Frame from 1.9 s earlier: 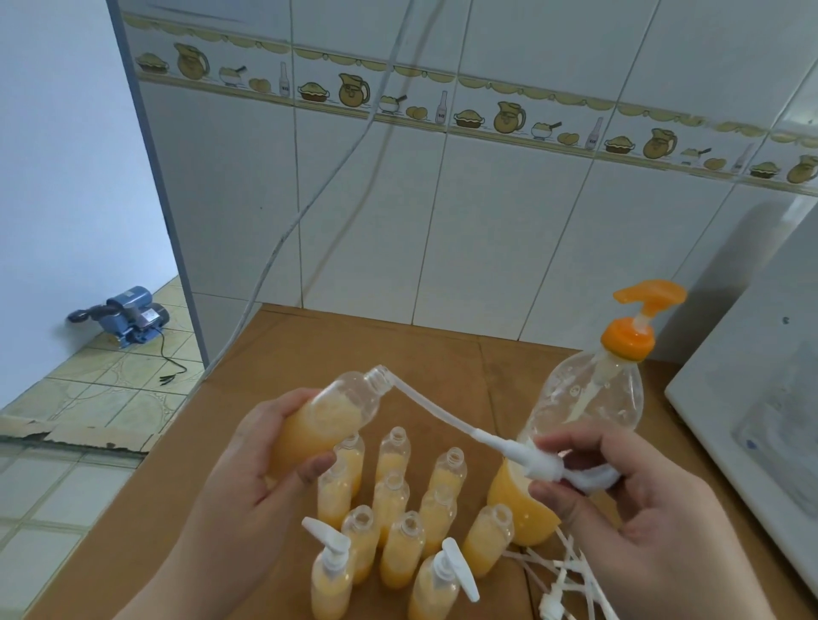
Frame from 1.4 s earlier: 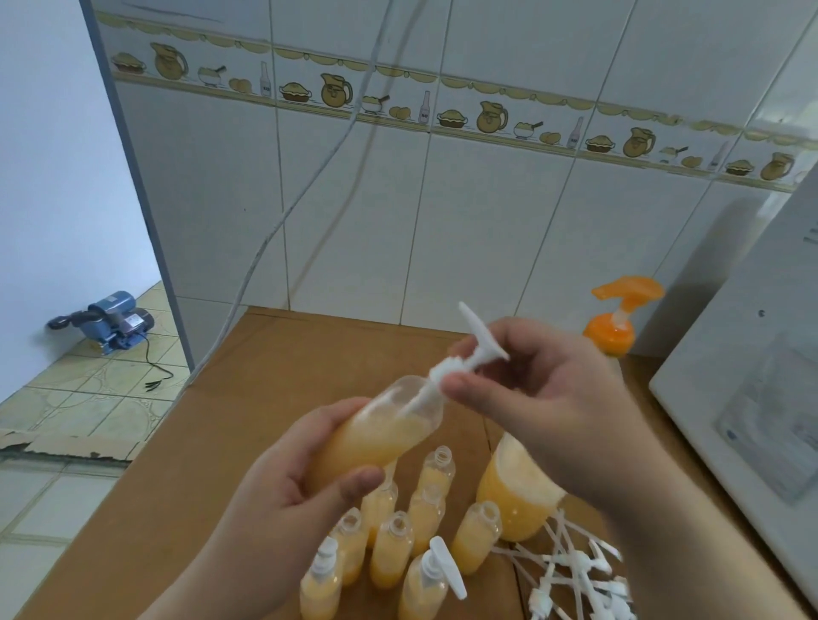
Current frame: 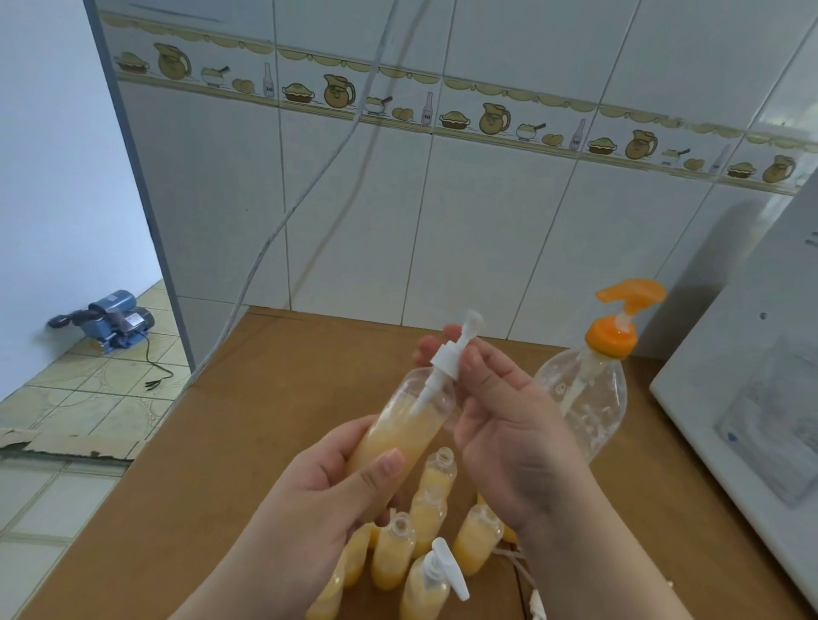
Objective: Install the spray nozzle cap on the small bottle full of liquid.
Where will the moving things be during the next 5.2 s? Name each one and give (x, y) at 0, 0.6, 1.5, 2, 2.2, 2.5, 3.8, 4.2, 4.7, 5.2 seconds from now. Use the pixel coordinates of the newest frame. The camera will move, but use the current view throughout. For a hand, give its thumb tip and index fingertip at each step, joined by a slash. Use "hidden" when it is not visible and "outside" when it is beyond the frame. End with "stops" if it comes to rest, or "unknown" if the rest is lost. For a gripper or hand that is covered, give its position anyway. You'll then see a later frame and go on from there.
small bottle of orange liquid: (404, 426) (240, 441) (275, 523) stops
small bottle of orange liquid: (339, 459) (339, 459) (339, 459) (339, 459) (339, 459) (345, 457) (382, 380) (418, 386) (419, 382) (431, 389)
white pump nozzle cap: (451, 357) (237, 370) (263, 485) stops
white pump nozzle cap: (537, 605) (537, 605) (544, 592) (571, 592) (585, 592) (608, 591) (486, 340) (468, 310) (469, 310) (492, 310)
left hand: (419, 460)/(418, 422) (265, 454)/(256, 427) (227, 502)/(243, 481) (302, 488)/(328, 453) (319, 492)/(338, 466) (334, 488)/(354, 469) (400, 413)/(408, 340) (434, 417)/(437, 354) (440, 412)/(443, 354) (461, 417)/(456, 354)
right hand: (463, 354)/(441, 338) (576, 456)/(573, 405) (476, 613)/outside unknown

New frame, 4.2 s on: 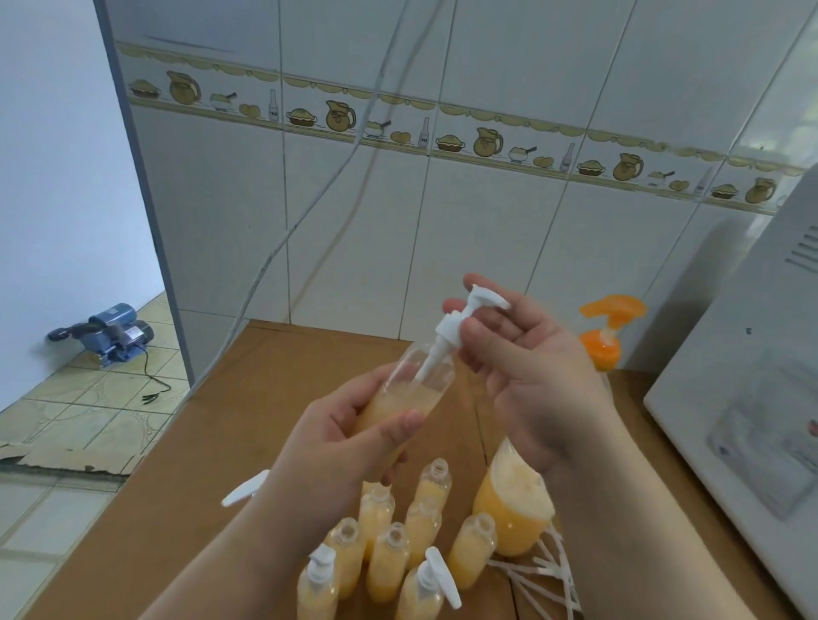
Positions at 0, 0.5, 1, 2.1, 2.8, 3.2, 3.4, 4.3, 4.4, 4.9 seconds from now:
small bottle of orange liquid: (409, 394) (410, 390) (422, 397) (502, 592) (479, 588) stops
small bottle of orange liquid: (323, 508) (323, 508) (323, 508) (323, 508) (334, 512) (331, 516) (341, 477) (373, 427) stops
white pump nozzle cap: (456, 323) (457, 323) (480, 323) (523, 548) (493, 551) stops
white pump nozzle cap: hidden hidden hidden hidden hidden hidden hidden (566, 465) (556, 466) (569, 434)
left hand: (426, 424)/(429, 365) (431, 419)/(434, 365) (451, 425)/(446, 364) (304, 504)/(324, 484) (318, 522)/(345, 483) (337, 505)/(348, 486) (343, 473)/(348, 448) (404, 437)/(384, 382) (404, 444)/(387, 379) (391, 448)/(386, 376)
right hand: (466, 329)/(458, 281) (466, 305)/(442, 311) (462, 333)/(455, 318) (513, 574)/(502, 555) (588, 570)/(590, 542) unknown

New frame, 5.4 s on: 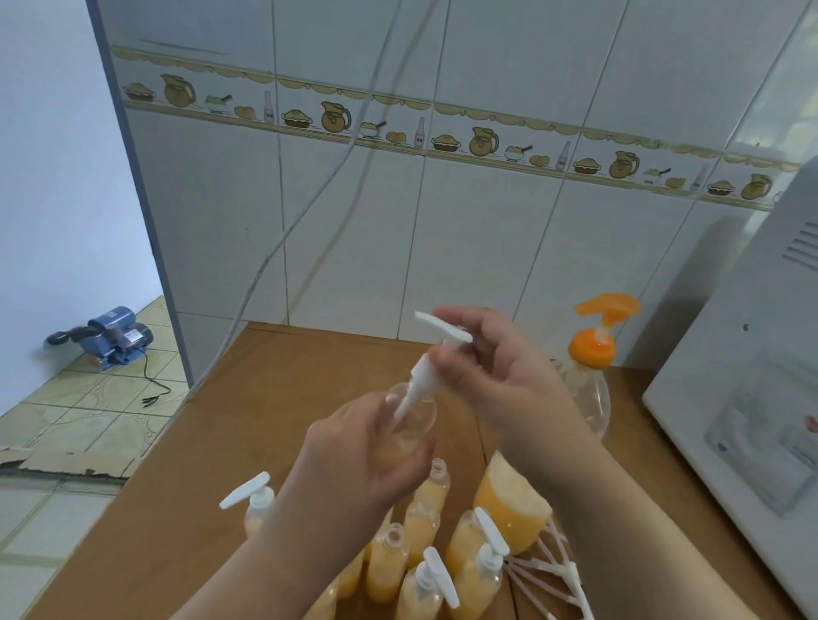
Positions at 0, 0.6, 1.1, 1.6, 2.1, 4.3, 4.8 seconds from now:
small bottle of orange liquid: (403, 428) (403, 462) (400, 458) (405, 454) (381, 392) (315, 503) (315, 503)
white pump nozzle cap: (431, 366) (434, 367) (431, 367) (437, 371) (411, 354) (319, 474) (319, 474)
left hand: (436, 448)/(419, 436) (414, 393)/(429, 447) (415, 383)/(431, 444) (423, 388)/(426, 442) (409, 400)/(385, 391) unknown
right hand: (431, 362)/(426, 313) (423, 343)/(413, 323) (423, 360)/(417, 327) (444, 353)/(434, 331) (421, 379)/(455, 313) unknown

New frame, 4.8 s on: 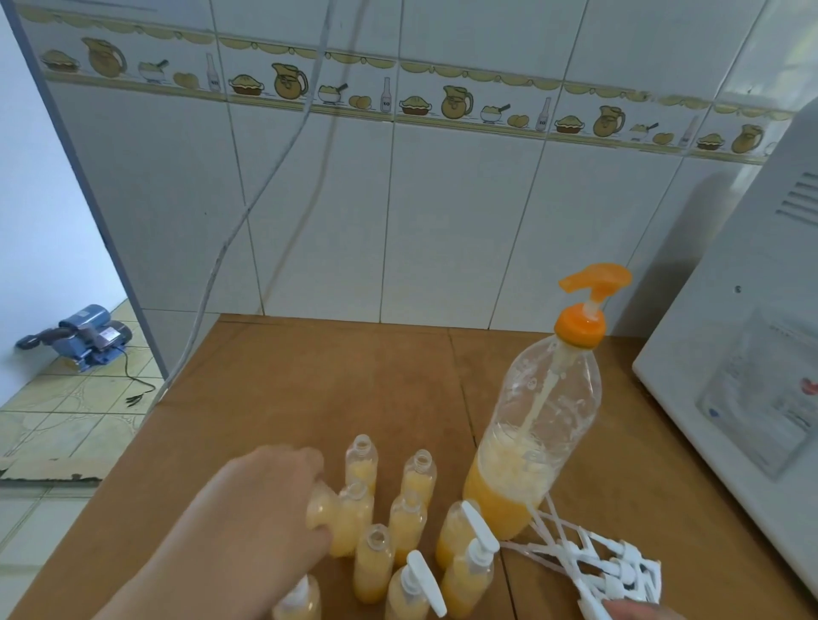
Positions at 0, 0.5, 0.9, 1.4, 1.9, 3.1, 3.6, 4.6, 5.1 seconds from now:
small bottle of orange liquid: hidden hidden (354, 427) (357, 450) (383, 444) (385, 442) (419, 365) (420, 438) (420, 438)
white pump nozzle cap: hidden hidden (588, 472) (558, 394) (412, 377) (416, 389) (444, 297) (424, 404) (424, 404)

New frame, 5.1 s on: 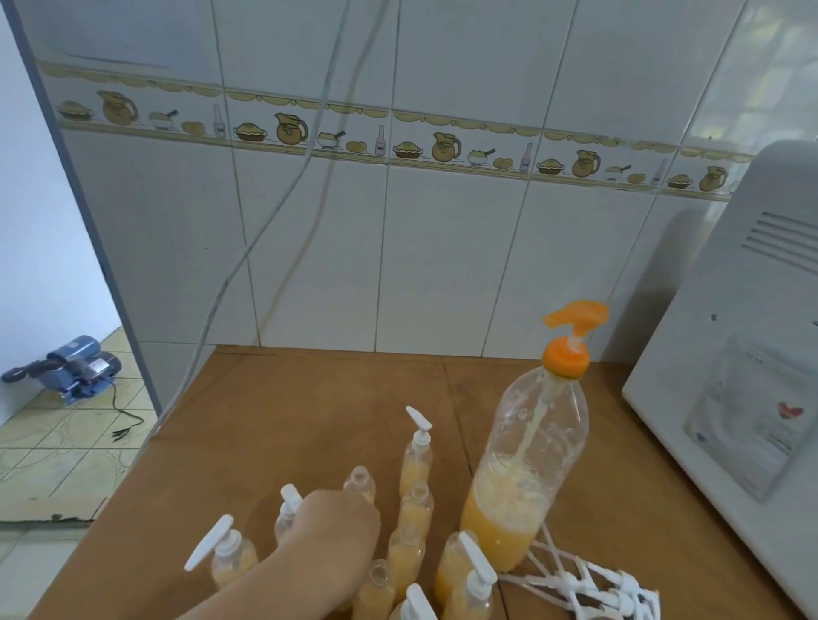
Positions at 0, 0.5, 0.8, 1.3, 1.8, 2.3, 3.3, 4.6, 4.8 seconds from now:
small bottle of orange liquid: hidden hidden hidden (365, 508) (401, 530) (418, 544) (441, 451) (511, 591) (512, 593)
small bottle of orange liquid: (359, 484) (359, 484) (359, 484) (359, 484) (359, 484) (359, 484) hidden (363, 512) (361, 516)
white pump nozzle cap: hidden hidden hidden (571, 484) (450, 482) (470, 483) (489, 414) (528, 570) (535, 574)

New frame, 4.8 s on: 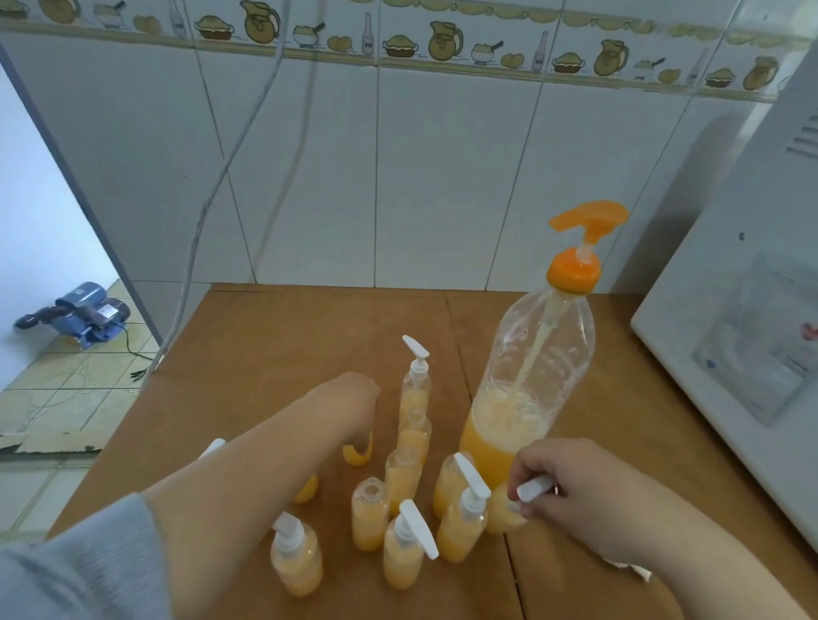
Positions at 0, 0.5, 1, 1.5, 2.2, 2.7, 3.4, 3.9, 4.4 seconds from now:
small bottle of orange liquid: (506, 508) (506, 533) stops
small bottle of orange liquid: (358, 440) (351, 395) (356, 371) (371, 383) (391, 380) (390, 386) (403, 369) (395, 372) (388, 374)
white pump nozzle cap: hidden hidden hidden (638, 488) (593, 375) (603, 340) (434, 312) (429, 313) (422, 324)
left hand: (365, 441)/(371, 404) (352, 385)/(351, 351) (357, 338)/(364, 329) (386, 337)/(397, 357) (433, 398)/(407, 384) (424, 408)/(405, 383) (453, 386)/(444, 362) (446, 379)/(438, 360) (439, 382)/(428, 364)
right hand: (514, 499)/(508, 500) (578, 512)/(551, 440) (589, 491)/(570, 467) (611, 498)/(613, 491) (580, 386)/(552, 364) (594, 359)/(557, 322) (439, 326)/(433, 249) (412, 328)/(413, 239) (422, 343)/(403, 287)

